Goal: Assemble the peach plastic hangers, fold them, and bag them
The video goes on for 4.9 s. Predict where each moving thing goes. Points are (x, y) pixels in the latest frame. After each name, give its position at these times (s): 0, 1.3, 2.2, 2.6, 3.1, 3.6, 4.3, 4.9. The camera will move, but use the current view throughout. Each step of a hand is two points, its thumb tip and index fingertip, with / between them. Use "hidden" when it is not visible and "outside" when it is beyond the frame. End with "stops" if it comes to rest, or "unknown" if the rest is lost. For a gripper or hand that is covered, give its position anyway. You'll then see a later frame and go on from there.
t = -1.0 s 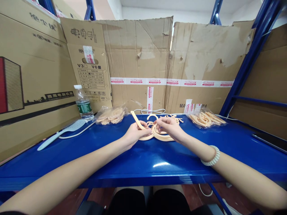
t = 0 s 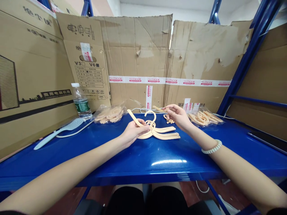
peach plastic hanger arm: (161, 109) (160, 113) (158, 117) (157, 115) (161, 120) (162, 127) (162, 130) (166, 128)
left hand: (151, 128)/(145, 124) (148, 129)/(141, 121) (149, 130)/(140, 122) (151, 131)/(142, 124) (144, 120)/(138, 118) (132, 129)/(131, 126) (132, 139)/(132, 139) (149, 140)/(149, 130)
right hand: (166, 111)/(165, 110) (154, 126)/(152, 122) (151, 133)/(152, 129) (151, 130)/(155, 129) (163, 123)/(163, 119) (170, 129)/(171, 127) (173, 143)/(175, 138) (152, 140)/(155, 129)

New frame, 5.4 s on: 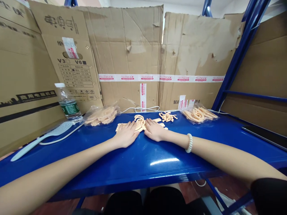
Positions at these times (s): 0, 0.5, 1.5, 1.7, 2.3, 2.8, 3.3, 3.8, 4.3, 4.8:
peach plastic folding hanger: (141, 122) (140, 115) stops
peach plastic hanger arm: (153, 121) (151, 115) stops
peach plastic folding hanger: (141, 130) (140, 120) stops
peach plastic folding hanger: (141, 128) (140, 119) stops
stack of peach plastic hangers: (141, 125) (140, 117) stops
left hand: (139, 132)/(138, 123) (136, 122)/(137, 117) (130, 129)/(134, 123) (130, 130)/(134, 122) (129, 130)/(134, 123) (129, 130)/(133, 123) (130, 129)/(134, 122) (128, 127)/(131, 122) stops
right hand: (144, 131)/(145, 122) (142, 122)/(143, 116) (159, 123)/(154, 124) (159, 122)/(153, 121) (158, 122)/(153, 121) (157, 122)/(153, 121) (160, 121)/(157, 123) (161, 121)/(158, 123) (160, 120)/(159, 122) (161, 118)/(157, 117)

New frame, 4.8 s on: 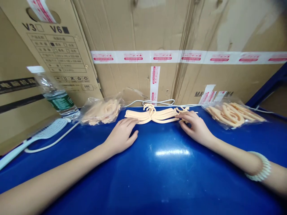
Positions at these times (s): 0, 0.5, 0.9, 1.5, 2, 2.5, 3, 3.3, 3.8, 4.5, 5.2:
peach plastic folding hanger: (151, 119) (151, 119) (151, 117) (151, 113) (150, 115) (150, 119) (150, 121) (151, 122) (152, 122) (150, 115) (152, 138)
small peach hanger end clip: hidden hidden (190, 111) (198, 102) (190, 106) (192, 114) (189, 118) (192, 117) (197, 115) (198, 111) (198, 136)
left hand: (137, 130)/(139, 121) (137, 129)/(138, 120) (136, 124)/(139, 123) (134, 123)/(141, 120) (136, 127)/(142, 125) (137, 127)/(142, 126) (137, 128)/(142, 127) (137, 128)/(143, 126) (137, 128)/(144, 126) (136, 127)/(141, 126) (131, 139)/(134, 144)
right hand: (182, 120)/(175, 118) (200, 112)/(195, 111) (190, 114)/(185, 114) (211, 101)/(204, 102) (188, 119)/(189, 117) (186, 119)/(188, 121) (183, 122)/(186, 123) (183, 123)/(188, 124) (186, 122)/(190, 124) (190, 117)/(185, 115) (204, 137)/(203, 136)

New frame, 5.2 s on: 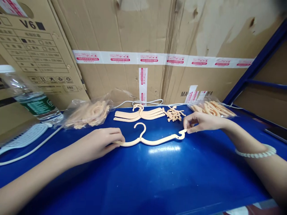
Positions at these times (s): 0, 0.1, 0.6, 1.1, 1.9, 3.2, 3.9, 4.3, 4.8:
peach plastic folding hanger: (140, 139) (143, 138) (142, 134) (141, 132) stops
left hand: (119, 141)/(123, 146) (120, 141)/(124, 145) (119, 139)/(123, 142) (117, 137)/(121, 141) (118, 136)/(121, 134) (117, 129)/(121, 129) (117, 128)/(121, 129) (116, 127)/(122, 126) (116, 127)/(123, 125)
right hand: (187, 134)/(187, 133) (187, 134)/(187, 133) (187, 135)/(189, 133) (185, 133)/(188, 132) (185, 129)/(185, 130) (185, 125)/(183, 129) (172, 116)/(168, 115) (164, 120)/(161, 117) (166, 118)/(167, 120)

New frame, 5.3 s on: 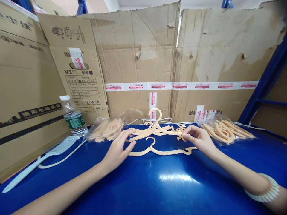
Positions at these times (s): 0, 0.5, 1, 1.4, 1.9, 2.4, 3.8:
small peach hanger end clip: hidden hidden hidden (183, 131) (183, 124) (180, 128) (185, 132)
left hand: (134, 141)/(136, 133) (134, 141)/(137, 140) (135, 141)/(138, 143) (135, 142)/(137, 142) (133, 140)/(135, 141) stops
right hand: (181, 134)/(185, 137) (188, 126)/(186, 127) (181, 138)/(176, 135) (183, 131)/(181, 131) (191, 123)/(189, 123) (182, 135)/(183, 129) (180, 137)/(183, 140)

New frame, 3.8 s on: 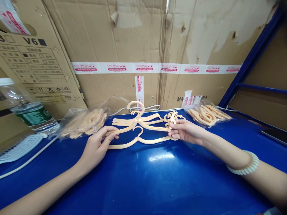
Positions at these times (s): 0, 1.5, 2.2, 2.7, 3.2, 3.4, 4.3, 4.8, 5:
peach plastic folding hanger: (138, 139) (138, 139) (138, 139) (138, 139) (138, 144) (138, 144) (139, 139) stops
peach plastic folding hanger: (137, 121) (136, 124) (139, 140) (138, 138) (137, 140) (137, 140) (139, 136) stops
small peach hanger end clip: (173, 119) (177, 117) (177, 136) (178, 136) hidden hidden hidden hidden hidden
right hand: (168, 125)/(171, 127) (175, 114)/(173, 118) (182, 139)/(182, 138) (179, 138)/(181, 137) (166, 144)/(161, 137) (167, 143)/(165, 140) (167, 138)/(167, 137) stops

